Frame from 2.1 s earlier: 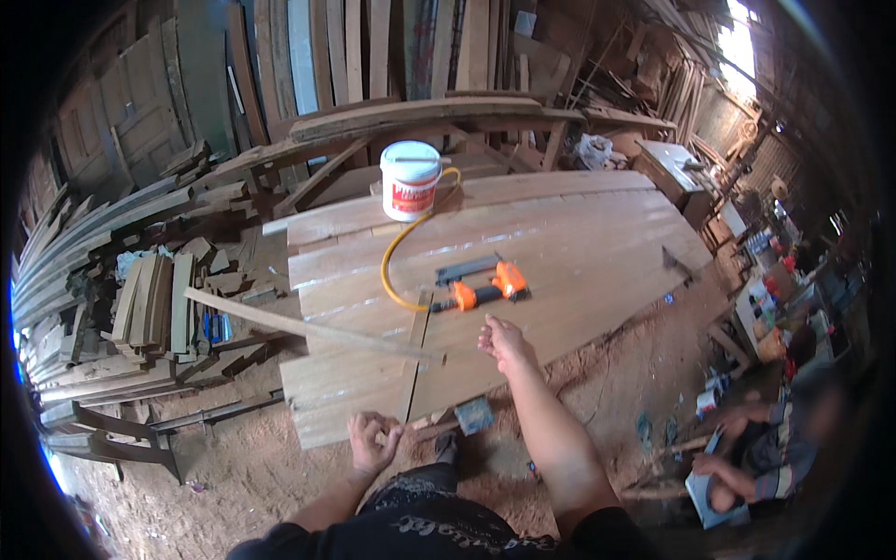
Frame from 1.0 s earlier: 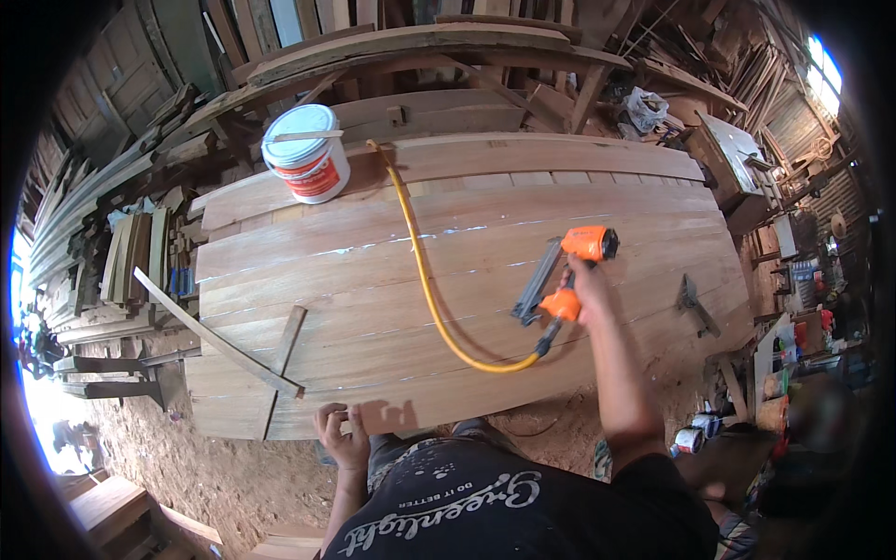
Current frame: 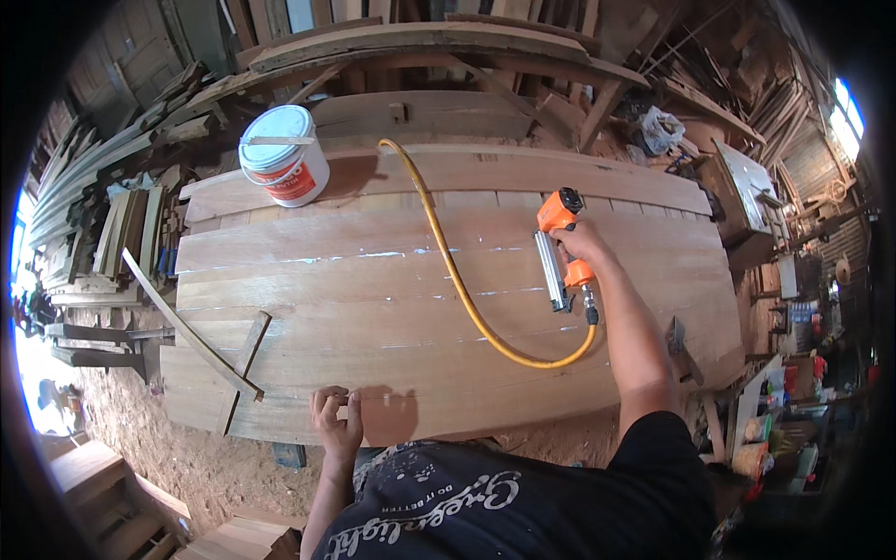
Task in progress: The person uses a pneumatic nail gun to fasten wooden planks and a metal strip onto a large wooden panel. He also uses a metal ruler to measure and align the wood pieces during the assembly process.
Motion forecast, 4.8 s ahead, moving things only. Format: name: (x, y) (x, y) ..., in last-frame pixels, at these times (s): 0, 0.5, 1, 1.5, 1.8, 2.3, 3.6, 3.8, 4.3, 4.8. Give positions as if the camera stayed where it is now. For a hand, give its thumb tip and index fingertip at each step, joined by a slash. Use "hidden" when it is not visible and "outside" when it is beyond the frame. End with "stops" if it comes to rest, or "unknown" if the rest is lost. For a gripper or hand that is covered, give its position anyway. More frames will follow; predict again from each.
orange pneumatic nail gun with yellow hose: (566, 245) (561, 220) (561, 223) (601, 242) (617, 235) (576, 277) (647, 226) (606, 210) (532, 220) (492, 169)
left hand: (354, 394)/(348, 403) (354, 409)/(350, 417) (384, 395)/(376, 400) (390, 413)/(383, 415) (387, 387)/(379, 388) (382, 385)/(374, 386) (378, 392)/(370, 393) (368, 396)/(362, 398) (370, 386)/(363, 387) (343, 394)/(338, 399)
right hand: (553, 233)/(557, 237) (550, 210)/(556, 220) (551, 217)/(557, 224) (615, 219)/(605, 226) (635, 231)/(625, 226) (594, 263)/(577, 265) (675, 211)/(662, 206) (635, 206)/(622, 199) (549, 205)/(536, 208) (502, 160)/(500, 162)

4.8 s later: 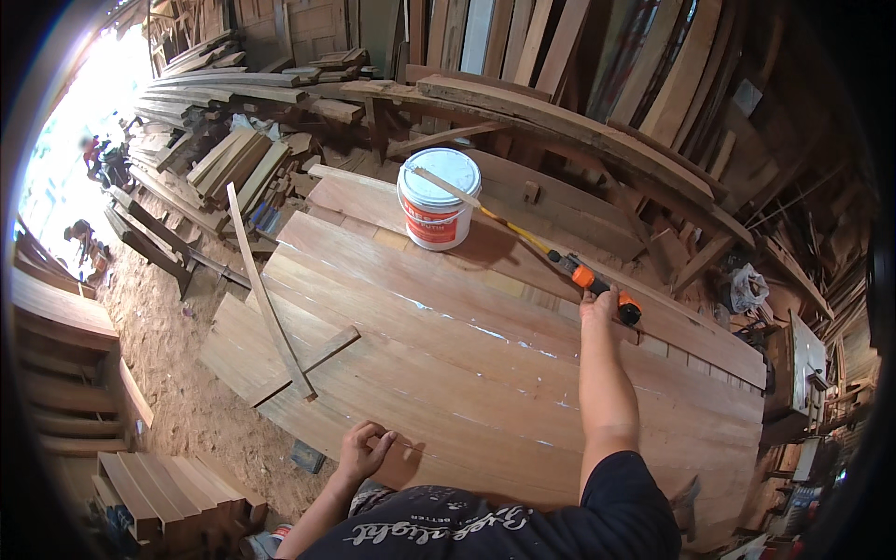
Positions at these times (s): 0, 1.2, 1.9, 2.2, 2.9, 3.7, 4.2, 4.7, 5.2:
left hand: (395, 436)/(387, 437) (479, 439)/(469, 434) (429, 437)/(415, 443) (438, 454)/(417, 451) (451, 532)/(446, 511) outside (674, 553)/(669, 544) (725, 544)/(722, 533) (739, 538)/(733, 532)
right hand: (614, 285)/(611, 285) (596, 301)/(579, 308) (502, 441)/(496, 446) (510, 479)/(507, 479) outside/(472, 559) outside outside outside (711, 538)/(706, 538)

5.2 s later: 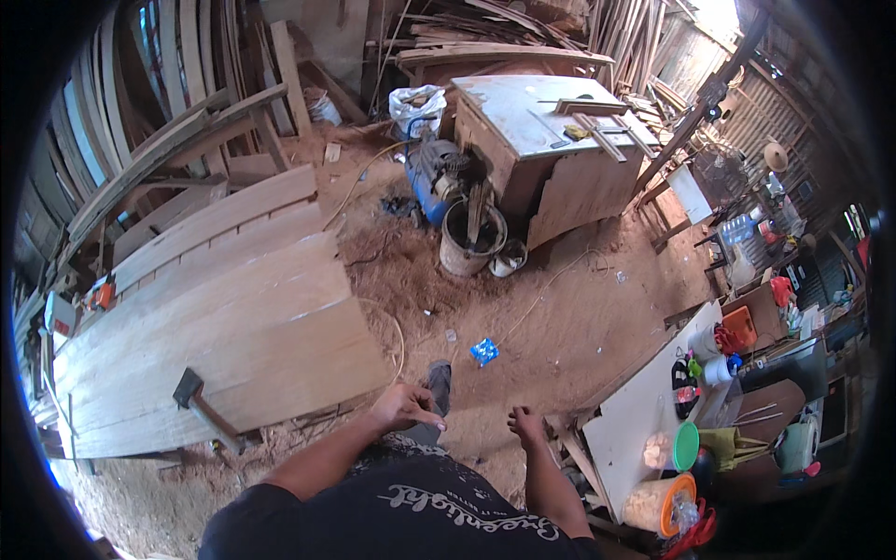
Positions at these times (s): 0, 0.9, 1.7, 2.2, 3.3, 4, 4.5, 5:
metal try square ruler: hidden hidden hidden hidden hidden hidden (155, 235) (113, 263)
left hand: (445, 426)/(425, 416) (424, 246)/(410, 267) (429, 203)/(415, 221) (362, 140)/(369, 155) (239, 155)/(248, 155) (169, 197)/(175, 194) (160, 220)/(166, 217) (119, 251)/(124, 248)
right hand: (515, 407)/(514, 409) (579, 197)/(576, 198) (540, 150)/(549, 152) (406, 130)/(403, 129) (284, 120)/(279, 124) (174, 165)/(175, 169) (115, 268)/(116, 272) (109, 316)/(110, 322)

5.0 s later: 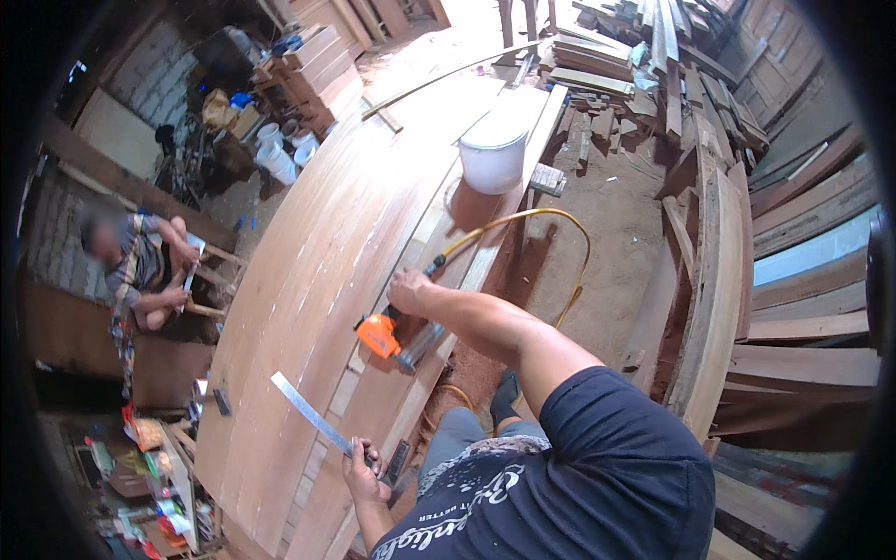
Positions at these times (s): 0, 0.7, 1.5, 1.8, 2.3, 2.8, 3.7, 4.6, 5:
orange pneumatic nail gun with yellow hose: (396, 322) (696, 350) (715, 383) (679, 390) stops
metal try square ruler: (325, 427) (402, 264) (461, 299) (471, 292) (406, 358) stops
left hand: (352, 440)/(365, 445) (415, 289)/(423, 302) (464, 317)/(494, 326) (479, 321)/(495, 310) (435, 388)/(424, 378) (389, 368)/(378, 358) stops
right hand: (403, 306)/(402, 299) (691, 354)/(682, 362) (731, 379)/(728, 389) (513, 321)/(510, 302) (421, 370)/(430, 367) (428, 370)/(414, 353) stops

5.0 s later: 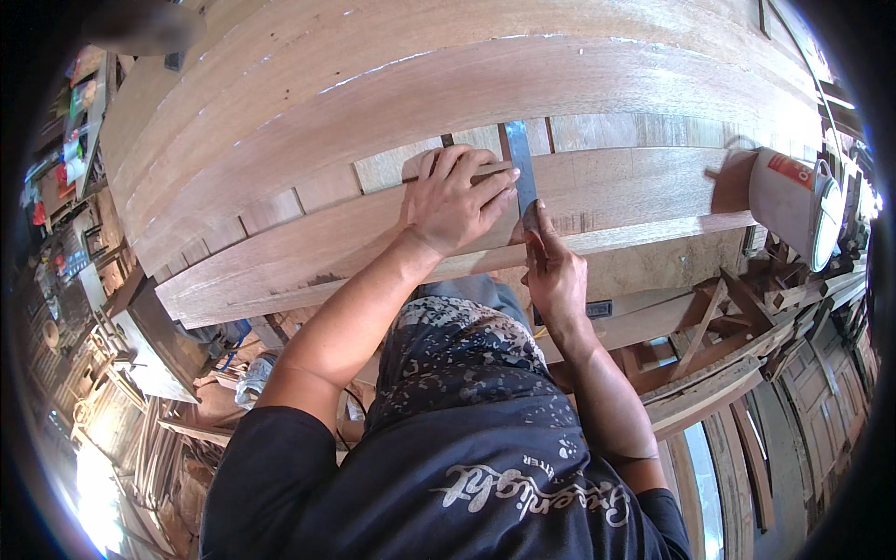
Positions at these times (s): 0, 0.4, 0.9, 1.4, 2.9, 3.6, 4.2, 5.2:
metal try square ruler: (526, 190) (527, 190) (525, 190) (489, 205) (436, 207) (608, 179) (604, 178) (596, 188)
left hand: (511, 193)/(514, 177) (511, 193)/(513, 177) (510, 192)/(513, 177) (478, 218)/(478, 192) (418, 226)/(409, 197) (408, 223)/(401, 197) (403, 224)/(396, 194) (408, 214)/(395, 192)
right hand: (533, 241)/(539, 204) (533, 242)/(540, 205) (531, 243)/(538, 206) (490, 268)/(505, 218) (456, 267)/(463, 214) (612, 236)/(620, 194) (604, 239)/(618, 196) (592, 247)/(613, 211)

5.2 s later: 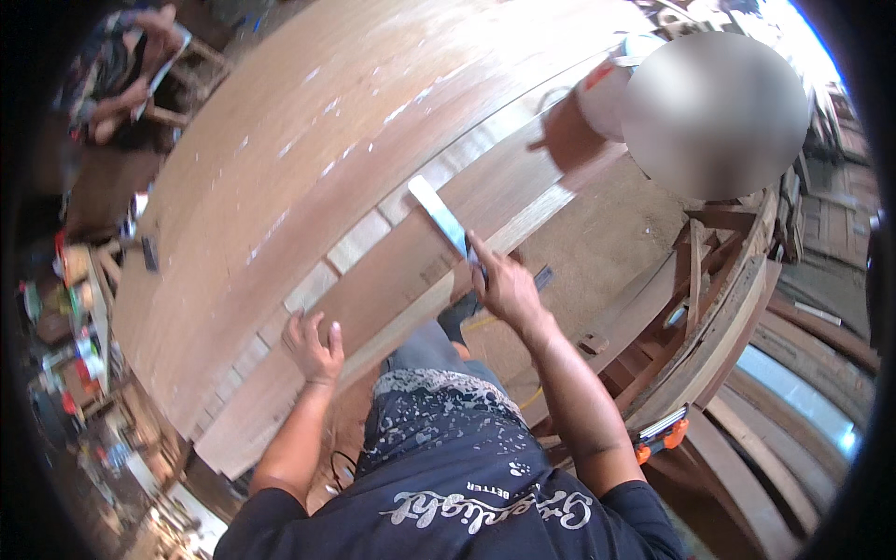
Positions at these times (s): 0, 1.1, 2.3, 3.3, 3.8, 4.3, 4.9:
white glue bucket with red label: (613, 92) (598, 76) (483, 28) stops
metal try square ruler: (451, 228) hidden (567, 259) (576, 295) (571, 290) (556, 312) (534, 327)
long wooden plank: (427, 252) (427, 252) (513, 248) (528, 230) (526, 224) (506, 195) (508, 164)
left hand: (337, 323)/(321, 312) (591, 54)/(567, 47) (483, 297)/(488, 247) (508, 282)/(515, 229) (501, 279)/(508, 225) (462, 286)/(447, 233) (431, 249)/(426, 219)
right hand: (478, 273)/(478, 236) (565, 384)/(569, 375) (576, 239)/(558, 239) (593, 332)/(607, 312) (588, 327)/(601, 308) (561, 341)/(567, 335) (541, 348)/(544, 348)

